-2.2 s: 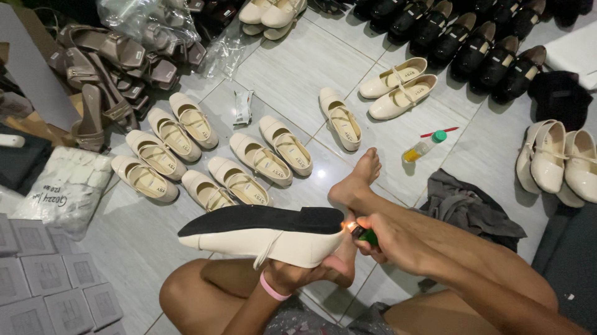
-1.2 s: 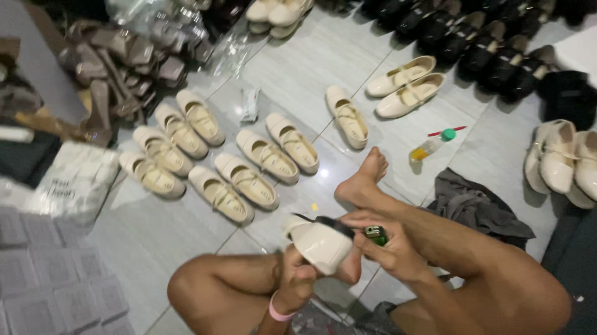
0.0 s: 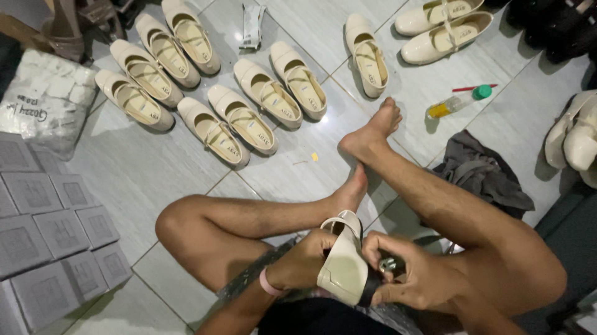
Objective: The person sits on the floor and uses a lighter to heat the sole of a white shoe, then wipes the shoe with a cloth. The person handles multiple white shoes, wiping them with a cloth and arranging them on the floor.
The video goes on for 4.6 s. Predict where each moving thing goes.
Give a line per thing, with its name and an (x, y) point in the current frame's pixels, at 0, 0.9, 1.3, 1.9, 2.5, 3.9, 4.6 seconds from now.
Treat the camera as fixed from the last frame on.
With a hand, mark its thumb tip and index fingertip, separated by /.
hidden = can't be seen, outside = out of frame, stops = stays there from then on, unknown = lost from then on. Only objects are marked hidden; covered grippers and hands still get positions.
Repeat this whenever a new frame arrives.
white Mary Jane shoe with black sole: (345, 261) (339, 222) (341, 222) (339, 227) (336, 229) stops
green lighter: (389, 266) (389, 255) (384, 234) (383, 237) (381, 246) (384, 247) (385, 253)
left hand: (353, 275)/(353, 269) (324, 228)/(344, 227) (344, 237)/(357, 241) (358, 262)/(356, 241) (351, 259)/(353, 258) (350, 262)/(348, 262) (355, 263)/(354, 260)
right hand: (374, 306)/(379, 270) (358, 248)/(355, 235) (362, 252)/(365, 238) (368, 257)/(374, 249) (365, 266)/(368, 260) (369, 268)/(375, 263) (364, 276)/(380, 268)

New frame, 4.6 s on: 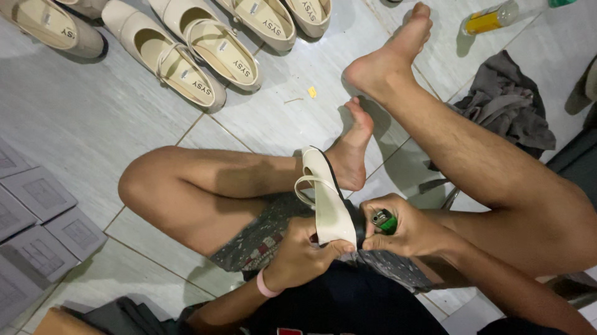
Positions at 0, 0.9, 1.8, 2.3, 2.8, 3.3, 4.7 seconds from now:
white Mary Jane shoe with black sole: (330, 201) (307, 173) (322, 186) (307, 185) (279, 189) (351, 208) (353, 215)
green lighter: (385, 221) (390, 224) (391, 220) (389, 220) (397, 216) (409, 200) (405, 236)
left hand: (352, 244)/(351, 240) (346, 213)/(345, 208) (370, 228)/(363, 216) (366, 227)/(366, 217) (348, 232)/(368, 219) (360, 236)/(365, 215) (371, 258)/(370, 255)
right hand: (361, 250)/(378, 236) (400, 210)/(380, 230) (399, 202)/(393, 236) (393, 201)/(395, 234) (402, 199)/(403, 224) (382, 225)/(377, 197) (380, 267)/(400, 248)

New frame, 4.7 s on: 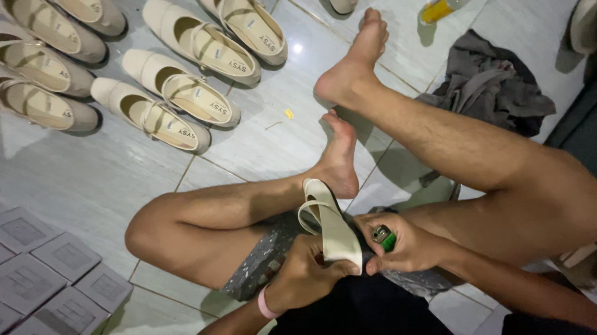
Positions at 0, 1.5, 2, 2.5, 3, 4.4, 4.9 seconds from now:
white Mary Jane shoe with black sole: (332, 226) (327, 224) (335, 228) (331, 229) (325, 218) (320, 233) (318, 231)
green lighter: (385, 238) (385, 225) (391, 222) (391, 235) (380, 225) (379, 253) (377, 238)
left hand: (356, 265)/(355, 262) (343, 260)/(346, 253) (350, 250)/(354, 254) (361, 273)/(360, 265) (353, 259)/(352, 254) (352, 274)/(351, 269) (345, 266)/(340, 258)
right hand: (364, 273)/(385, 250) (364, 247)/(383, 237) (376, 243)/(385, 233) (373, 262)/(385, 246) (363, 254)/(374, 240) (359, 275)/(375, 267) (357, 264)/(376, 255)

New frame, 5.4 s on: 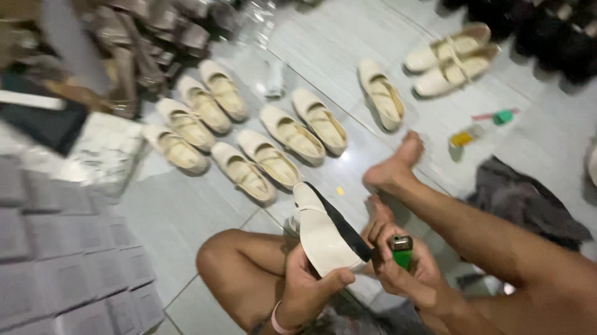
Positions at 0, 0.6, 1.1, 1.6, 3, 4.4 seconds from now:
white Mary Jane shoe with black sole: (326, 233) (270, 267) (267, 266) (227, 275) (244, 268) (255, 265)
green lighter: (402, 252) (358, 279) (358, 277) (353, 272) (359, 270) (371, 268)
left hand: (349, 272)/(343, 245) (305, 308)/(294, 269) (308, 301)/(299, 275) (323, 293)/(310, 285) (333, 294)/(317, 280) (337, 292)/(324, 277)
right hand: (389, 262)/(390, 258) (363, 265)/(349, 281) (375, 260)/(351, 285) (361, 254)/(343, 257) (364, 252)/(360, 254) (369, 247)/(375, 276)

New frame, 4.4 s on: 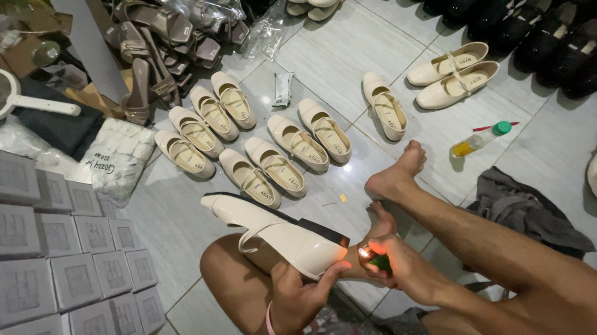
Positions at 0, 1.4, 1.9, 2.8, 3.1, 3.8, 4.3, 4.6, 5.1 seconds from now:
white Mary Jane shoe with black sole: (278, 234) (337, 257) (333, 255) (339, 252) (339, 252) (337, 255) (338, 252) (337, 247) (339, 244)
green lighter: (377, 260) (377, 265) (370, 268) (374, 275) (376, 278) (376, 264) stops
left hand: (346, 265)/(336, 248) (348, 278)/(352, 272) (346, 279)/(348, 274) (353, 284)/(353, 276) (353, 278)/(353, 275) (350, 276)/(353, 277) (354, 277)/(353, 276) (352, 275)/(351, 273) (351, 274)/(353, 270)
right hand: (377, 240)/(380, 268) (362, 286)/(364, 276) (356, 290)/(363, 283) (362, 296)/(360, 286) (363, 295)/(361, 283) (365, 285)/(374, 280) (360, 286)/(370, 280) (362, 288)/(366, 276) (363, 287)/(372, 281)

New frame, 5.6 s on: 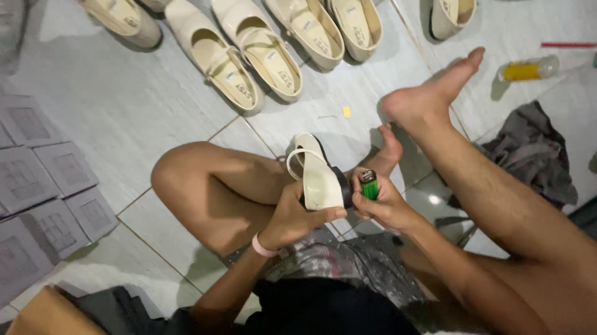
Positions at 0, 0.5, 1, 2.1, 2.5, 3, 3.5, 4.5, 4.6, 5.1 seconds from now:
white Mary Jane shoe with black sole: (321, 175) (311, 173) (315, 169) (401, 288) (418, 301) (363, 206) (451, 238) (483, 38) outside outside
green lighter: (368, 185) (361, 185) (358, 190) (466, 326) outside outside outside (523, 222) (529, 218) (491, 190)
left hand: (341, 214)/(341, 196) (330, 207)/(329, 198) (335, 202)/(337, 194) outside/(428, 320) outside (378, 277)/(391, 271) (453, 254)/(468, 185) (469, 131)/(476, 125) (460, 86)/(468, 80) (414, 45)/(431, 18)
right hand: (353, 198)/(360, 193) (342, 204)/(355, 196) (340, 209)/(332, 184) (409, 313)/(446, 290) (415, 328)/(459, 311) (495, 317)/(529, 285) outside (557, 204)/(540, 196) (554, 198)/(542, 192) (498, 175)/(487, 168)

